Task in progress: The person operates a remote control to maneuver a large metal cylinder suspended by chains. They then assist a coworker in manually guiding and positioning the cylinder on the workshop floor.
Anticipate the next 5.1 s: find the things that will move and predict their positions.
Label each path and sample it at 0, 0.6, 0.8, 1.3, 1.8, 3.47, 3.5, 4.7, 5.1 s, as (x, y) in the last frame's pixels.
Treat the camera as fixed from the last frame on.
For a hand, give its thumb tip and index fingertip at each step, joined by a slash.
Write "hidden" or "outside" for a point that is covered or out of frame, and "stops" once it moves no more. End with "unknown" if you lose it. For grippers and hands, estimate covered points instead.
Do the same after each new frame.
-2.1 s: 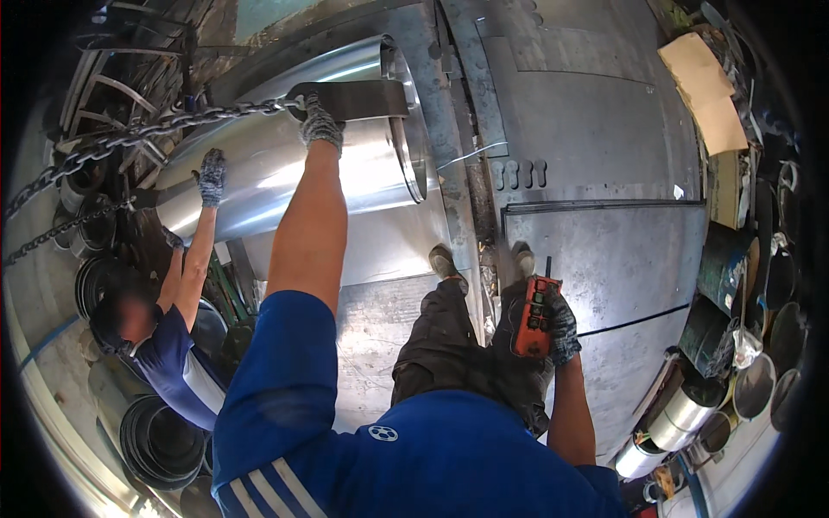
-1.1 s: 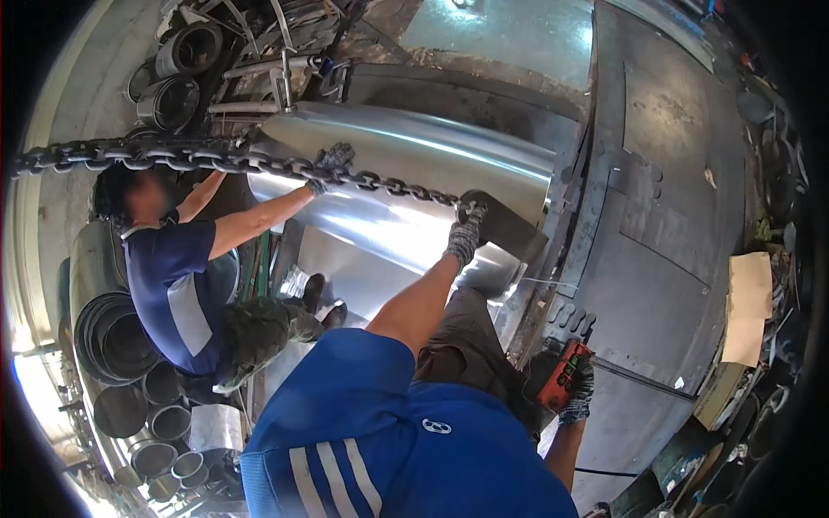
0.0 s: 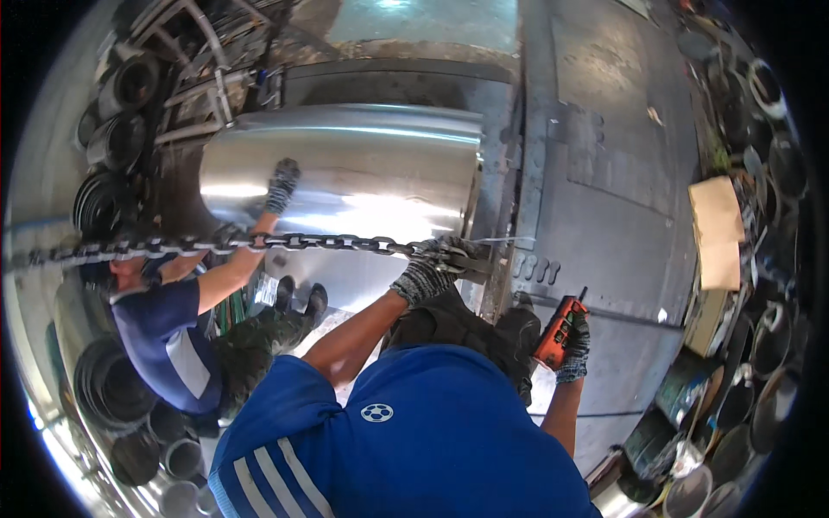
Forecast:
orange crane remote control: (560, 333) (566, 281) (547, 283) (519, 277) (465, 268) (474, 361) (478, 365) (493, 466) (491, 479)
lifting chains with flat hooks: (363, 243) (280, 262) (277, 292) (270, 364) (259, 348) (263, 364) (264, 367) (301, 482) (317, 512)
left hand: (459, 269)/(464, 259) (371, 278)/(371, 273) (376, 287)/(377, 281) (340, 315)/(336, 309) (308, 325)/(290, 317) (315, 360)/(317, 352) (319, 363)/(320, 354) (346, 496)/(344, 473) outside/(344, 496)
right hand: (582, 316)/(570, 310) (578, 257)/(566, 253) (556, 253)/(548, 258) (521, 244)/(509, 249) (454, 242)/(446, 246) (472, 323)/(461, 328) (476, 329)/(466, 334) (510, 454)/(500, 450) (508, 470)/(499, 467)

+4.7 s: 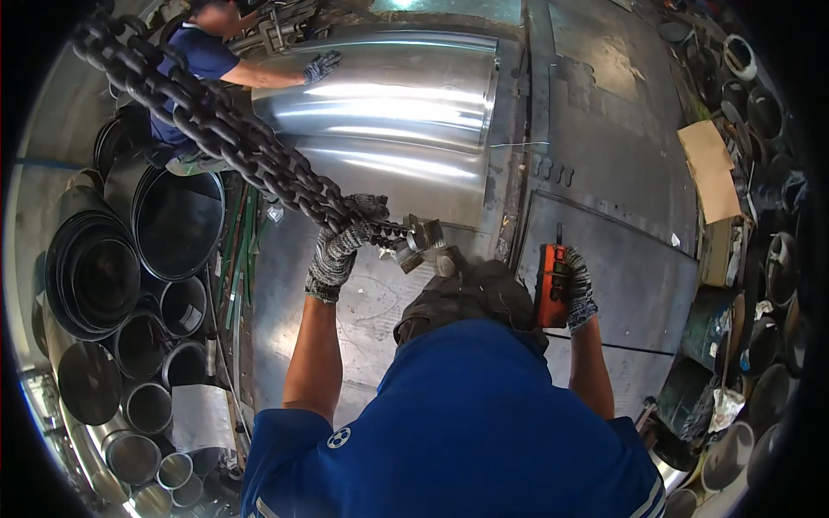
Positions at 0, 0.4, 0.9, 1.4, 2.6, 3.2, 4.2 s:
orange crane remote control: (553, 285) (555, 312) (550, 362) (546, 364) (541, 364) (556, 368) (560, 373)
lifting chains with flat hooks: (308, 192) (315, 225) (350, 245) (400, 219) (346, 184) (304, 195) (321, 117)
left hand: (367, 229)/(371, 198) (348, 268)/(366, 219) (374, 281)/(411, 233) (448, 280)/(466, 245) (360, 204)/(401, 166) (332, 222)/(342, 154) (338, 123)/(347, 90)
right hand: (571, 250)/(557, 254) (576, 278)/(562, 282) (575, 333)/(562, 332) (575, 340)/(563, 337) (573, 342)/(560, 335) (591, 349)/(578, 343) (595, 356)/(580, 349)

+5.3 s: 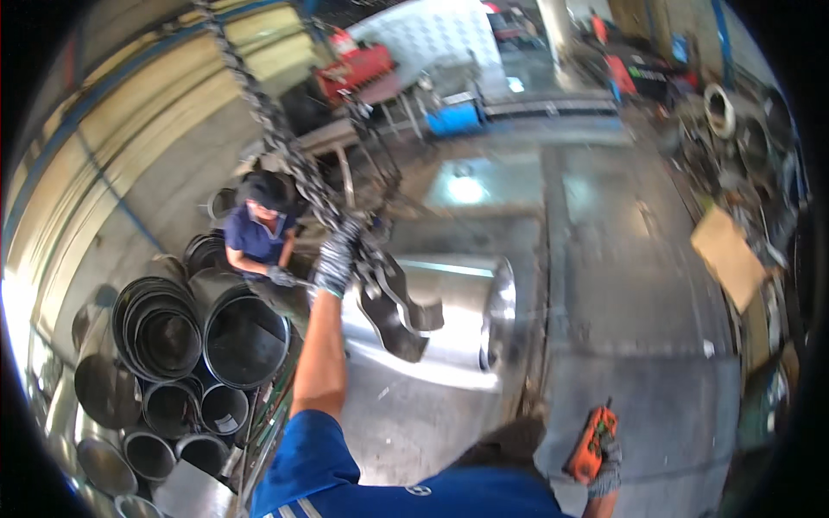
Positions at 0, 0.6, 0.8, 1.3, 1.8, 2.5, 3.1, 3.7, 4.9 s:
orange crane remote control: (592, 444) (601, 403) (599, 433) (660, 416) (704, 383) (701, 283) (684, 211) (673, 182) (708, 277)
lifting chains with flat hooks: (326, 214) (347, 204) (377, 219) (474, 186) (544, 156) (561, 140) (584, 137) (594, 153) (659, 211)
left hand: (355, 221)/(367, 225) (385, 235)/(386, 238) (405, 232)/(406, 234) (512, 200)/(506, 197) (575, 160)/(573, 165) (590, 147)/(588, 148) (610, 145)/(606, 142) (608, 181)/(596, 174) (688, 270)/(687, 274)
right hand: (610, 435)/(604, 423) (604, 410)/(594, 398) (615, 428)/(605, 414) (676, 404)/(665, 396) (721, 364)/(709, 359) (711, 265)/(700, 265) (690, 202)/(682, 202) (678, 173)/(671, 174) (721, 246)/(703, 257)

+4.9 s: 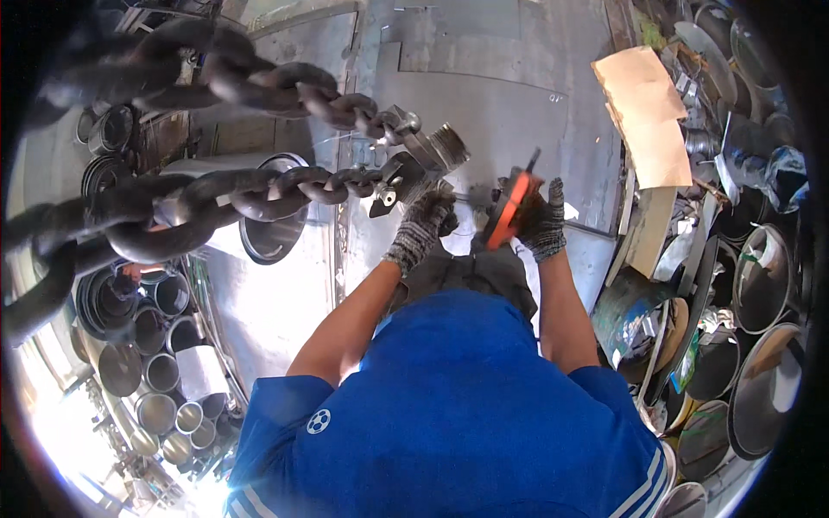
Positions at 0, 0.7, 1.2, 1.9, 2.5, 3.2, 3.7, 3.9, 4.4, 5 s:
orange crane remote control: (509, 208) (470, 258) (439, 196) (307, 124) stops
lifting chains with flat hooks: (324, 162) (392, 159) (343, 113) (350, 37) (397, 27) stops
thin metal tie wire: (341, 136) (341, 136) (341, 136) (341, 136) (341, 136) (331, 141) (259, 99) (217, 117) (201, 112) (172, 173)
left hand: (445, 203)/(449, 201) (468, 230)/(464, 224) (426, 185)/(412, 174) (377, 264)/(371, 258) (239, 237)/(233, 238) (228, 195)/(216, 193) (236, 204)/(221, 201) (237, 197)/(224, 198) (234, 180)/(227, 186) (195, 166)/(202, 162)
right hand: (558, 179)/(513, 173) (501, 229)/(497, 217) (451, 168)/(451, 151) (380, 118)/(380, 123) (335, 160)/(336, 171) (357, 135)/(351, 137) (259, 75)/(257, 81) (219, 103)/(221, 109) (188, 99)/(193, 100) (166, 170)/(171, 173)

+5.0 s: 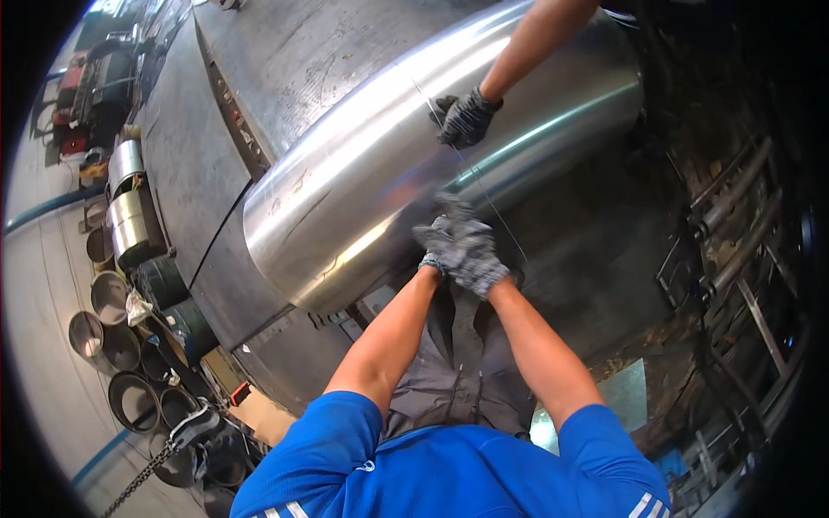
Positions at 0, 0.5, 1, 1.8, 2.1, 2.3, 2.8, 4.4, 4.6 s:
thin metal tie wire: (473, 181) (456, 198) (432, 174) (437, 169) (441, 176) (451, 191) (441, 195) (454, 209) (447, 208)
left hand: (449, 209)/(448, 219) (450, 187)/(441, 198) (374, 159)/(391, 170) (457, 192)/(455, 195) (495, 184)/(492, 186) (524, 211)/(519, 201) (481, 265)/(475, 260) (499, 229)/(504, 228) (510, 260)/(509, 255)
right hand: (434, 222)/(450, 200) (458, 252)/(456, 246) (440, 231)/(438, 228) (447, 248)/(442, 235) (445, 262)/(442, 250) (440, 276)/(440, 264) (436, 260)/(439, 266) (432, 246)/(439, 251) (441, 250)/(443, 251)

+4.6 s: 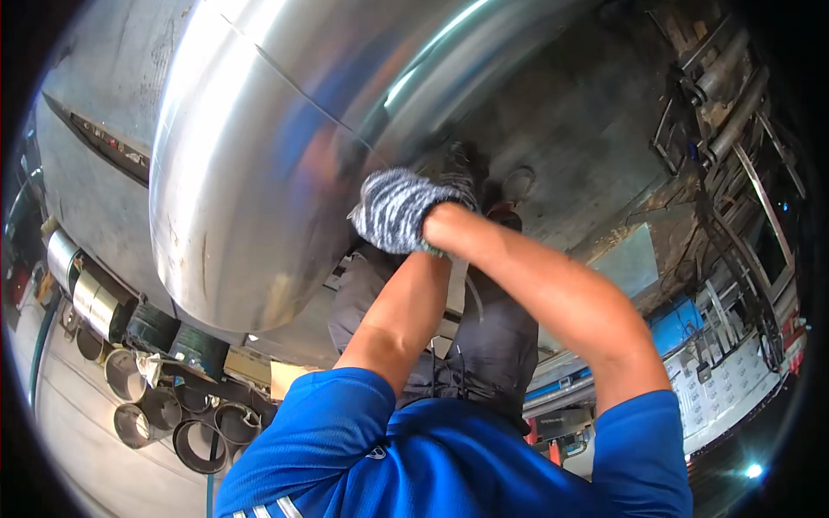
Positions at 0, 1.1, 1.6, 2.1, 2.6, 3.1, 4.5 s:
thin metal tie wire: (369, 146) (363, 132) (397, 166) (394, 163) (398, 175) (354, 134) (422, 194)
left hand: (480, 172)/(477, 164) (493, 164)/(485, 154) (377, 210)/(393, 216) (477, 132)/(474, 137) (389, 206)/(379, 190) (450, 124)/(453, 144) (383, 265)/(388, 247)
right hand: (380, 220)/(383, 215) (344, 248)/(348, 223) (449, 170)/(443, 146) (359, 246)/(359, 234) (441, 192)/(445, 159) (396, 217)/(399, 196) (436, 129)/(450, 85)

